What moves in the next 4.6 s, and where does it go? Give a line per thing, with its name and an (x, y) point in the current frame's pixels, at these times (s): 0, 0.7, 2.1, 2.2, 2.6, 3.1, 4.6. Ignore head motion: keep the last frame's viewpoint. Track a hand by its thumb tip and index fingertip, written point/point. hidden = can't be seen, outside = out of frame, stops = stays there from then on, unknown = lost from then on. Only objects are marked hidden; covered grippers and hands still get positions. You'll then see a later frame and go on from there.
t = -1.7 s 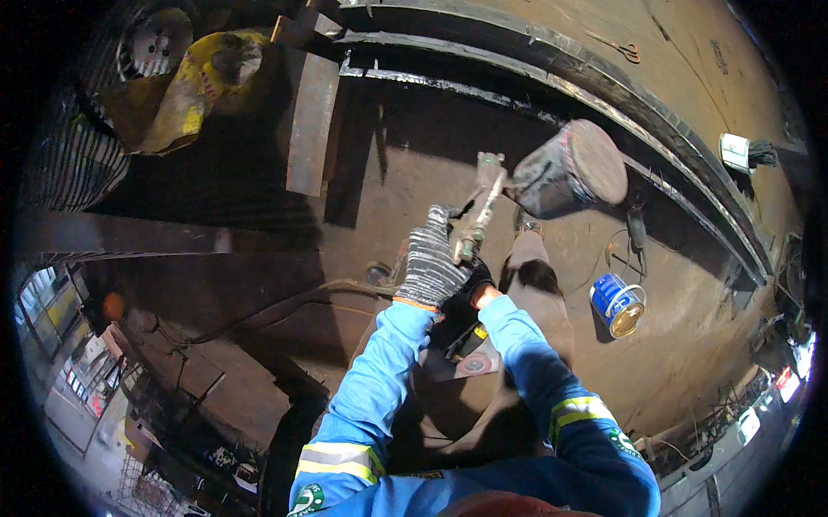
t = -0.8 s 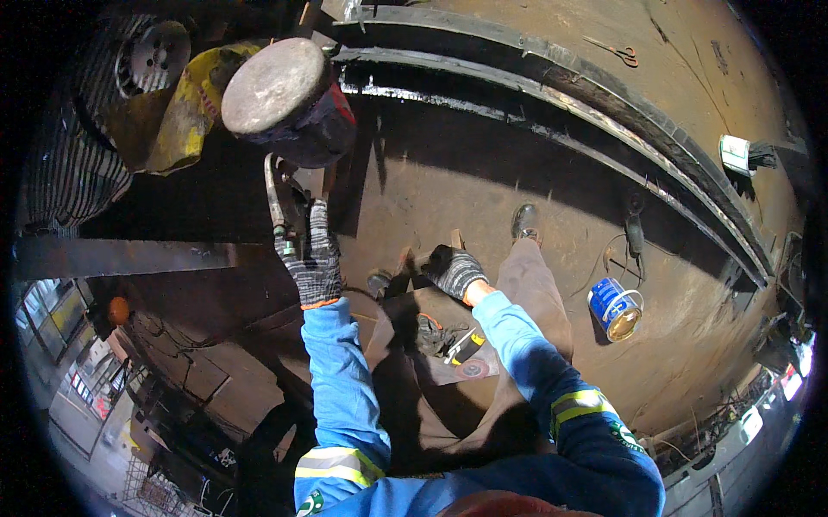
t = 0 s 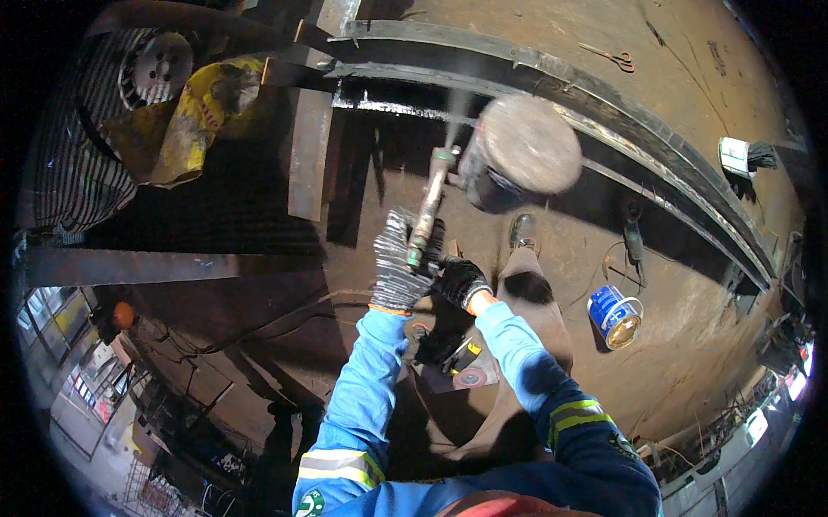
paint spray gun with cup: (468, 174) (365, 137) (368, 110) (340, 97) (269, 105) (464, 136) (541, 171)
left hand: (440, 228)/(418, 228) (371, 200)/(354, 199) (367, 175)/(349, 164) (353, 162)/(334, 155) (297, 158)/(271, 164) (439, 195)/(418, 195) (494, 223)/(480, 221)
right hand: (431, 281)/(442, 268) (431, 275)/(440, 266) (433, 268)/(443, 253) (436, 262)/(448, 247) (431, 260)/(442, 248) (440, 257)/(449, 244) (448, 259)/(448, 249)

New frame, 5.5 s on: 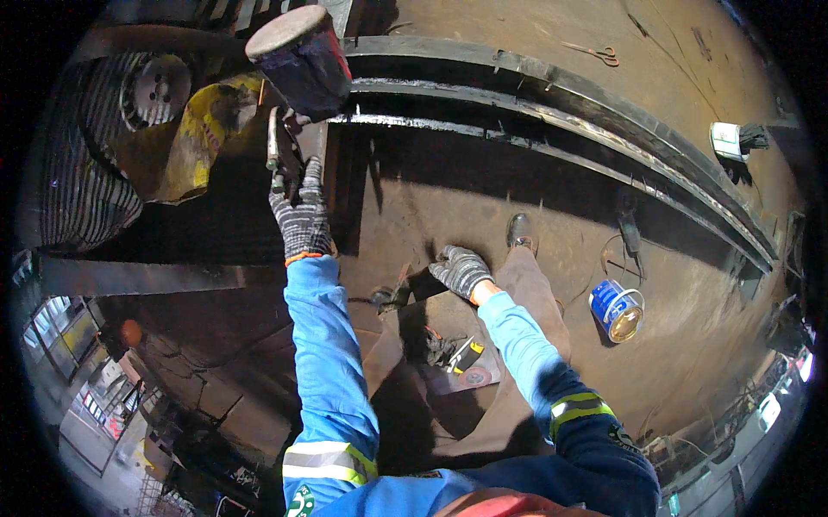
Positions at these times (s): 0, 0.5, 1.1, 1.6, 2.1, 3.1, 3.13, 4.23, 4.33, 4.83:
paint spray gun with cup: (292, 110) (480, 151) (387, 113) (332, 103) (500, 157) (394, 142) (407, 146) (319, 127) (323, 117) (459, 133)
left hand: (300, 173)/(299, 167) (448, 205)/(426, 182) (374, 179)/(357, 179) (334, 166)/(312, 160) (449, 214)/(429, 208) (384, 206)/(366, 213) (390, 211)/(373, 215) (325, 180)/(310, 177) (329, 172)/(315, 171) (434, 194)/(412, 197)
right hand: (433, 267)/(444, 254) (504, 307)/(519, 285) (514, 322)/(534, 314) (519, 317)/(538, 313) (516, 324)/(532, 322) stops

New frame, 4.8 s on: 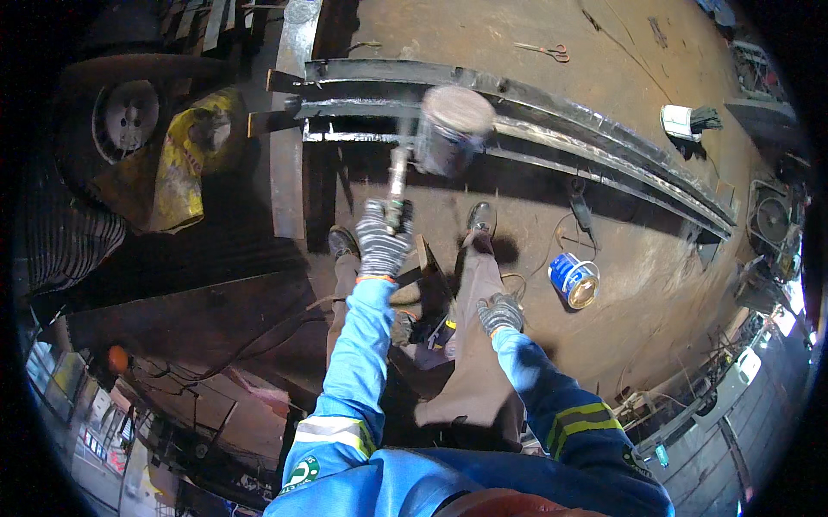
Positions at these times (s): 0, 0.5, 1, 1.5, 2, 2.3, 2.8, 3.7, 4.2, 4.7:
paint spray gun with cup: (423, 155) (467, 192) (292, 173) (269, 205) (290, 216) (308, 219) (333, 187) (476, 214) (362, 189) (433, 196)
long steel frame with three rails: (507, 127) (507, 127) (507, 127) (506, 128) (497, 106) (488, 110) (486, 111) (504, 120) stops
left hand: (407, 208)/(389, 212) (437, 242)/(420, 243) (317, 218)/(293, 205) (309, 243)/(302, 233) (323, 259)/(301, 243) (327, 257)/(304, 238) (342, 238)/(330, 243) (438, 264)/(420, 244) (363, 242)/(348, 247) (411, 243)/(396, 244)
right hand: (482, 303)/(495, 301) (483, 301)/(497, 297) (489, 293)/(503, 284) (539, 114)/(541, 74) (535, 120)/(537, 87) (533, 137)/(539, 96) (545, 149)/(562, 105) (491, 317)/(504, 296) (488, 313)/(500, 297) (487, 315)/(499, 302)

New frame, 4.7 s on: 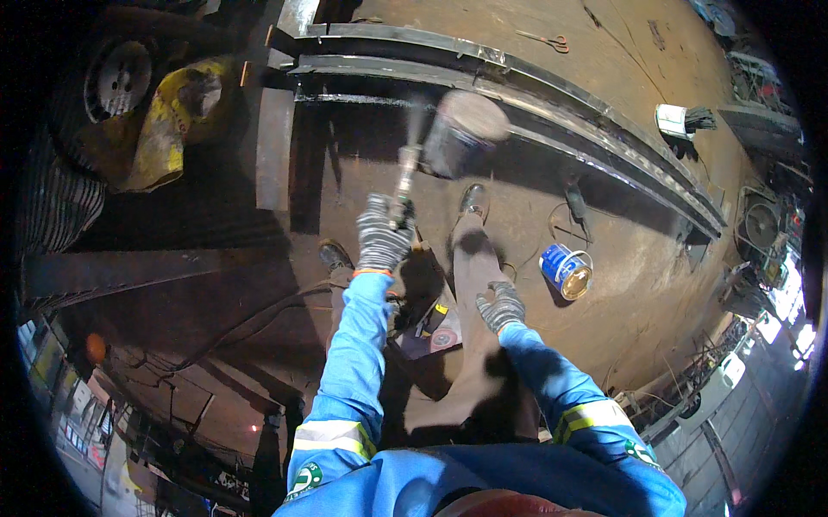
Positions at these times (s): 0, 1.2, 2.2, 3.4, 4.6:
paint spray gun with cup: (433, 158) (277, 145) (493, 185) (349, 122) (296, 132)
left hand: (407, 207)/(390, 208) (292, 196)/(275, 197) (444, 226)/(429, 210) (348, 179)/(335, 180) (313, 184)/(296, 184)

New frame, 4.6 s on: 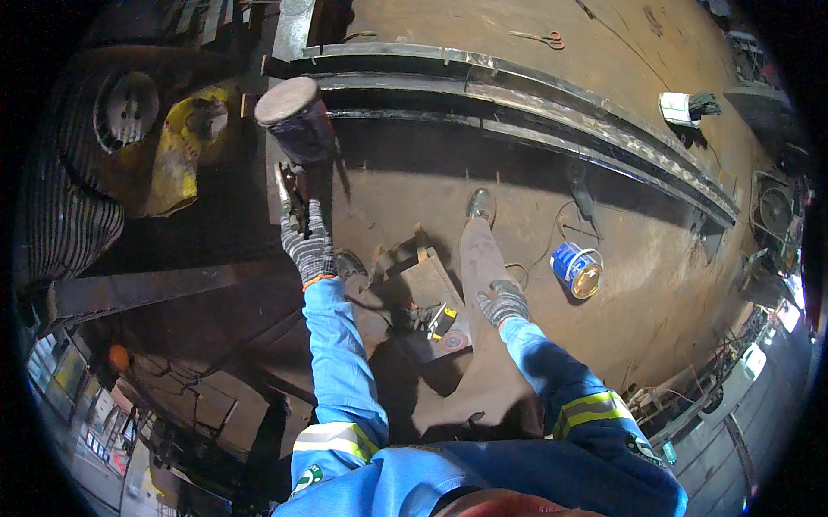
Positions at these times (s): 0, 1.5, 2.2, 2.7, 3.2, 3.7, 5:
paint spray gun with cup: (296, 155) (284, 185) (276, 201) (303, 169) (408, 166) (284, 150) (281, 189)
long steel frame with three rails: (505, 98) (497, 100) (494, 96) (492, 96) (482, 97) (460, 96) (528, 174)
wooden stool toolbox: (424, 300) (424, 300) (424, 300) (424, 300) (424, 300) (424, 300) (421, 320)
left hand: (315, 202)/(301, 203) (322, 225)/(298, 215) (308, 231)/(294, 224) (324, 211)/(312, 212) (390, 210)/(375, 202) (311, 190)/(295, 190) (313, 202)/(302, 194)
right hand: (484, 297)/(495, 285) (528, 122)/(531, 79) (521, 140)/(536, 105) (533, 135)/(540, 100) (530, 135)/(539, 88) (532, 133)/(541, 85) (430, 313)/(446, 296)

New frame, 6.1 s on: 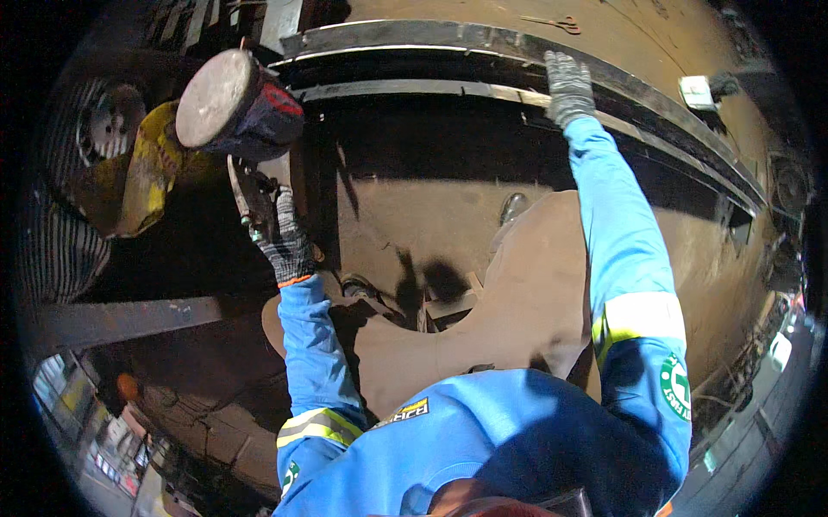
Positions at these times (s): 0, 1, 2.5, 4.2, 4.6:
paint spray gun with cup: (248, 149) (248, 120) (506, 143) (276, 111) (289, 108)
long steel frame with three rails: (517, 71) (494, 88) (518, 89) stops
left hand: (282, 195)/(279, 190) (276, 176)/(276, 171) (465, 185)/(447, 179) (311, 161)/(294, 169) (318, 156)/(302, 156)
right hand: (549, 105)/(547, 52) (515, 110)/(523, 57) (452, 271)/(443, 245) (445, 279)/(435, 259) (441, 277)/(433, 258)

